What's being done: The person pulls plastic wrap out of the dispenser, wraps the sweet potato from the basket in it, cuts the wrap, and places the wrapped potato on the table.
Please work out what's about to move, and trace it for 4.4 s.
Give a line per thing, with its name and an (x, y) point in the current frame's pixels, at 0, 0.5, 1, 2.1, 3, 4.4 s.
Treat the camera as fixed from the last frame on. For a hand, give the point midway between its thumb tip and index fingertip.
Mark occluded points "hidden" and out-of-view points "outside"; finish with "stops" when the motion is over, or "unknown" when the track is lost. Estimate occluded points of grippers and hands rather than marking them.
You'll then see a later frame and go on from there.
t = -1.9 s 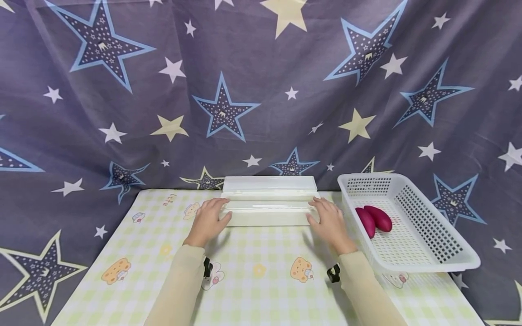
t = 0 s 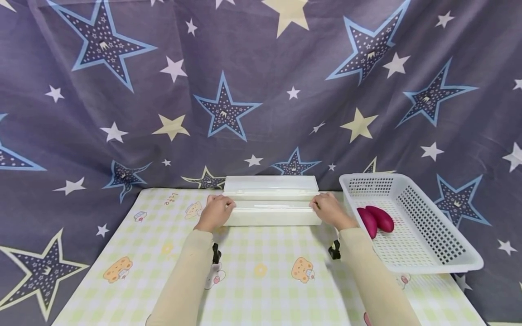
clear plastic wrap sheet: (272, 206) (273, 205) (272, 202) (272, 198) (271, 197) (271, 188)
left hand: (229, 204) (228, 203) (227, 200) (226, 193) (225, 191) (221, 177)
right hand: (305, 203) (304, 204) (304, 202) (306, 194) (304, 194) (309, 180)

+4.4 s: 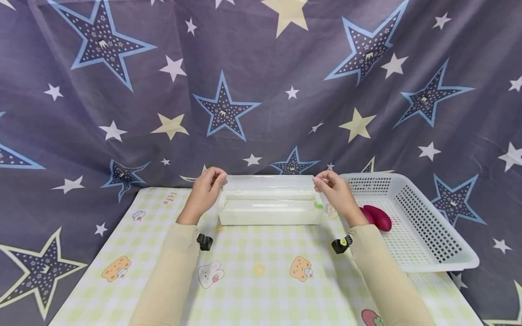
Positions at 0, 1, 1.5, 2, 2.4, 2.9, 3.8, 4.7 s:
clear plastic wrap sheet: (270, 187) (270, 182) (270, 178) (271, 175) (271, 171) (271, 170) (272, 174) (273, 184)
left hand: (220, 176) (217, 168) (215, 162) (213, 156) (210, 153) (207, 151) (204, 157) (207, 172)
right hand: (308, 179) (312, 170) (315, 164) (317, 159) (320, 156) (323, 154) (327, 160) (326, 179)

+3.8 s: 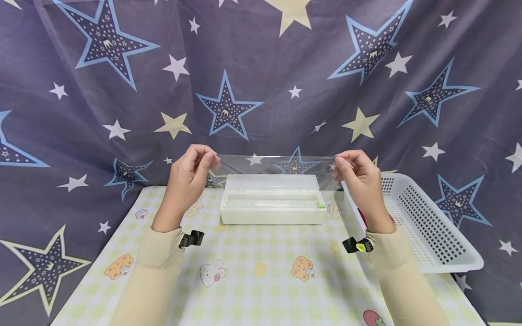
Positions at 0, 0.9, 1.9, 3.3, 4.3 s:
clear plastic wrap sheet: (275, 173) (275, 183) (277, 205) (276, 233) (276, 249)
left hand: (207, 156) (210, 171) (219, 193) (229, 236) (227, 276)
right hand: (330, 160) (329, 178) (323, 196) (316, 244) (312, 273)

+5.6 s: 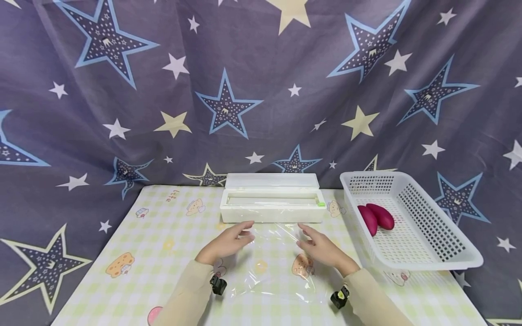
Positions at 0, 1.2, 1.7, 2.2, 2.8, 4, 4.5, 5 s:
left hand: (248, 227) (237, 214) (239, 211) (243, 219) (254, 227) (270, 232) (277, 235) (282, 235)
right hand: (292, 230) (310, 211) (323, 199) (343, 191) (361, 189) (377, 207) unknown

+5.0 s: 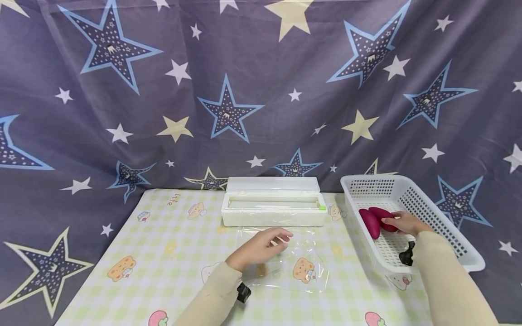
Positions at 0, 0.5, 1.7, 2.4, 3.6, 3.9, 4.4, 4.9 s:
purple sweet potato: (383, 219) (387, 215) (378, 201) (358, 195) (318, 211) (311, 217) (299, 222) (292, 223)
left hand: (283, 239) (286, 237) (291, 226) (292, 220) (292, 209) (291, 210) (288, 218) (282, 219)
right hand: (380, 216) (383, 212) (373, 199) (354, 193) (316, 210) (310, 215) (299, 221) (293, 222)

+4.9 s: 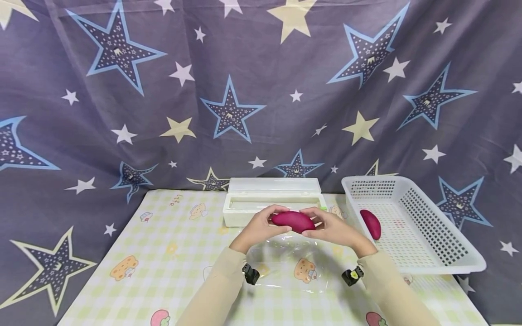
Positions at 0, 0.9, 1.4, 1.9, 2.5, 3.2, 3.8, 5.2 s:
purple sweet potato: (293, 222) (285, 232) (282, 243) (280, 259) (277, 266) stops
left hand: (283, 218) (274, 229) (271, 241) (270, 257) (266, 264) (265, 263) (255, 259) (244, 284)
right hand: (294, 222) (287, 233) (283, 244) (282, 260) (277, 266) (280, 263) (291, 265) (299, 286)

